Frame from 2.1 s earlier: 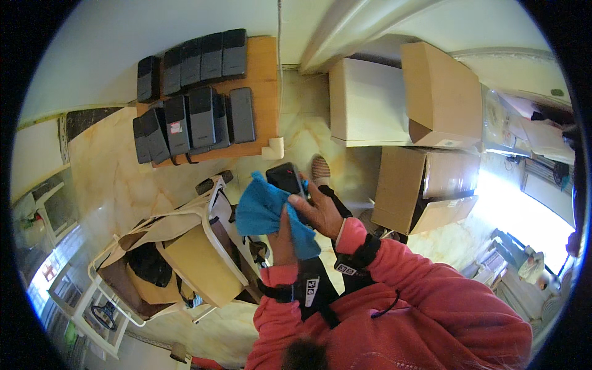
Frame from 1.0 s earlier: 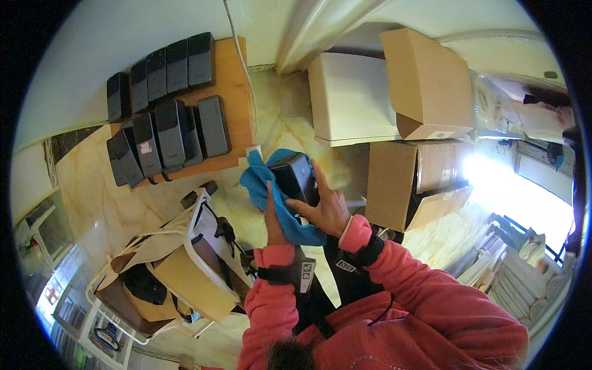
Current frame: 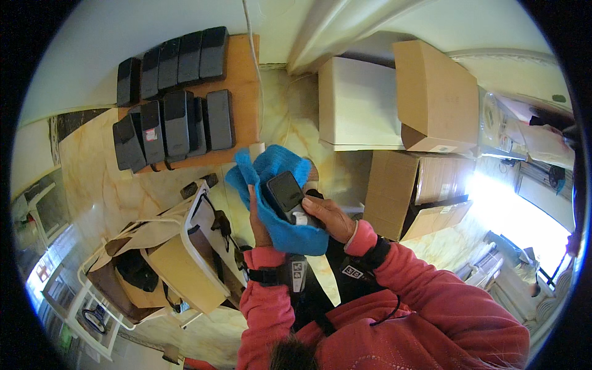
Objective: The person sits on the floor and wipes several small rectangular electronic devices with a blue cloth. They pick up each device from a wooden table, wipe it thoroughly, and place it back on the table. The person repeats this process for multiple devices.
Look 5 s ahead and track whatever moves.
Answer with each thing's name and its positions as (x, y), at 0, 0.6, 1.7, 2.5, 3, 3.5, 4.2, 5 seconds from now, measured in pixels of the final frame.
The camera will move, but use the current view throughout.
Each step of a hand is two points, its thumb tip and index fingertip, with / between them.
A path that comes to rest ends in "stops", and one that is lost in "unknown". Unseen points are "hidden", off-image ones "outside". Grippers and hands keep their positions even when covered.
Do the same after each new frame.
blue cloth: (268, 185) (276, 203) (309, 210) (293, 219) (239, 216) (223, 206) (225, 208) (256, 225)
black and gray power bank: (287, 195) (299, 210) (357, 120) (351, 117) stops
black and gray power bank: (220, 119) (220, 119) (220, 119) (220, 119) (220, 119) (229, 119) (258, 199) (302, 228)
left hand: (251, 194)/(268, 180) (265, 188)/(274, 178) (300, 218)/(302, 211) (271, 223)/(283, 211) (220, 219)/(233, 205) (202, 206)/(218, 193) (236, 209)/(231, 193) (286, 235)/(273, 211)
right hand: (302, 204)/(290, 195) (296, 237)/(300, 201) (347, 126)/(362, 126) (320, 130)/(325, 120) (221, 131)/(245, 112) (237, 131)/(250, 118) (273, 214)/(266, 188) (314, 257)/(298, 205)

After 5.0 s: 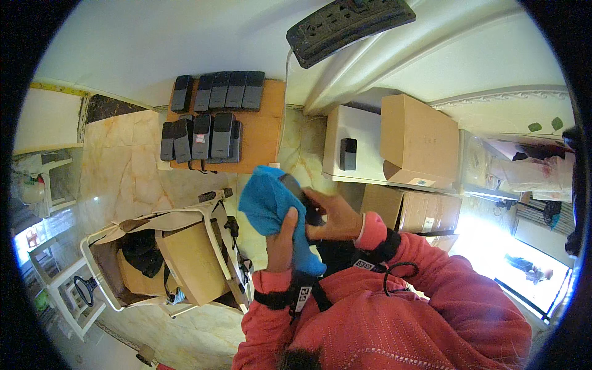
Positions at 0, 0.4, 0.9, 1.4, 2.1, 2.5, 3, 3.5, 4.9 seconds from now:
blue cloth: (271, 205) (280, 202) (266, 209) (270, 206) (263, 218) (254, 230) (258, 217) (263, 234) (285, 281)
black and gray power bank: (301, 197) (298, 252) (296, 230) (290, 251) (289, 264) (279, 224) (289, 235) (287, 235) (299, 261)
left hand: (289, 212)/(282, 200) (254, 211)/(266, 200) (250, 212)/(273, 201) (244, 221)/(259, 211) (250, 236)/(258, 228) (266, 236)/(274, 218) (268, 223)/(282, 211) (285, 245)/(283, 224) (285, 250)/(300, 238)
right hand: (305, 232)/(299, 198) (311, 258)/(294, 229) (297, 235)/(292, 212) (294, 252)/(282, 234) (297, 256)/(283, 246) (283, 241)/(292, 206) (284, 241)/(291, 198) (284, 231)/(284, 196) (294, 233)/(289, 230)

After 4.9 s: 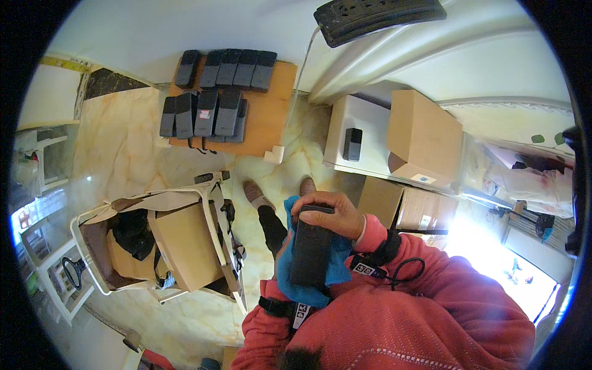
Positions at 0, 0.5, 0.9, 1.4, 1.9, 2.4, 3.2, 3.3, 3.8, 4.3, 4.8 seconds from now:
blue cloth: (288, 268) (260, 206) (250, 194) (244, 222) (240, 190) (240, 195) (257, 186) (245, 230) (232, 242) (233, 264) (215, 244)
black and gray power bank: (312, 246) (288, 221) (276, 227) (261, 188) (268, 211) (269, 214) (260, 225) (256, 222) (248, 243) (237, 236) (238, 239)
left hand: (290, 236)/(305, 224) (244, 222)/(253, 202) (230, 203)/(240, 187) (255, 215)/(263, 205) (222, 185)/(246, 180) (224, 193)/(251, 185) (224, 214)/(240, 200) (236, 226)/(249, 214) (225, 227)/(249, 216) (223, 234)/(252, 228) (210, 225)/(225, 221)
right hand: (304, 217)/(297, 214) (299, 202)/(299, 203) (286, 236)/(283, 226) (263, 210)/(268, 188) (264, 232)/(268, 198) (265, 237)/(272, 192) (260, 251)/(270, 216) (256, 249)/(270, 216) (236, 230)/(242, 202) (225, 215)/(227, 194) (243, 245)/(249, 220)

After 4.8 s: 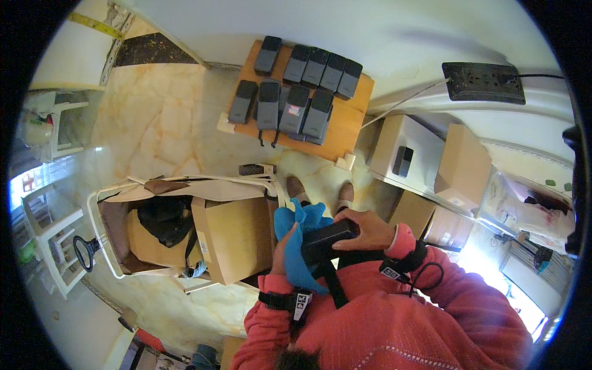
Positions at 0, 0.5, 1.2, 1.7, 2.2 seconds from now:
blue cloth: (295, 244) (321, 226) (360, 238) (339, 238) (364, 233)
black and gray power bank: (327, 242) (347, 254) (384, 233) (359, 222) (399, 229)
left hand: (295, 226)/(306, 222) (320, 245)/(316, 233) (368, 236)/(364, 221) (348, 244)/(338, 225) (388, 234)/(376, 210)
right hand: (336, 249)/(336, 224) (360, 260)/(350, 250) (397, 240)/(385, 230) (417, 243)/(407, 231) (427, 198)/(406, 190)

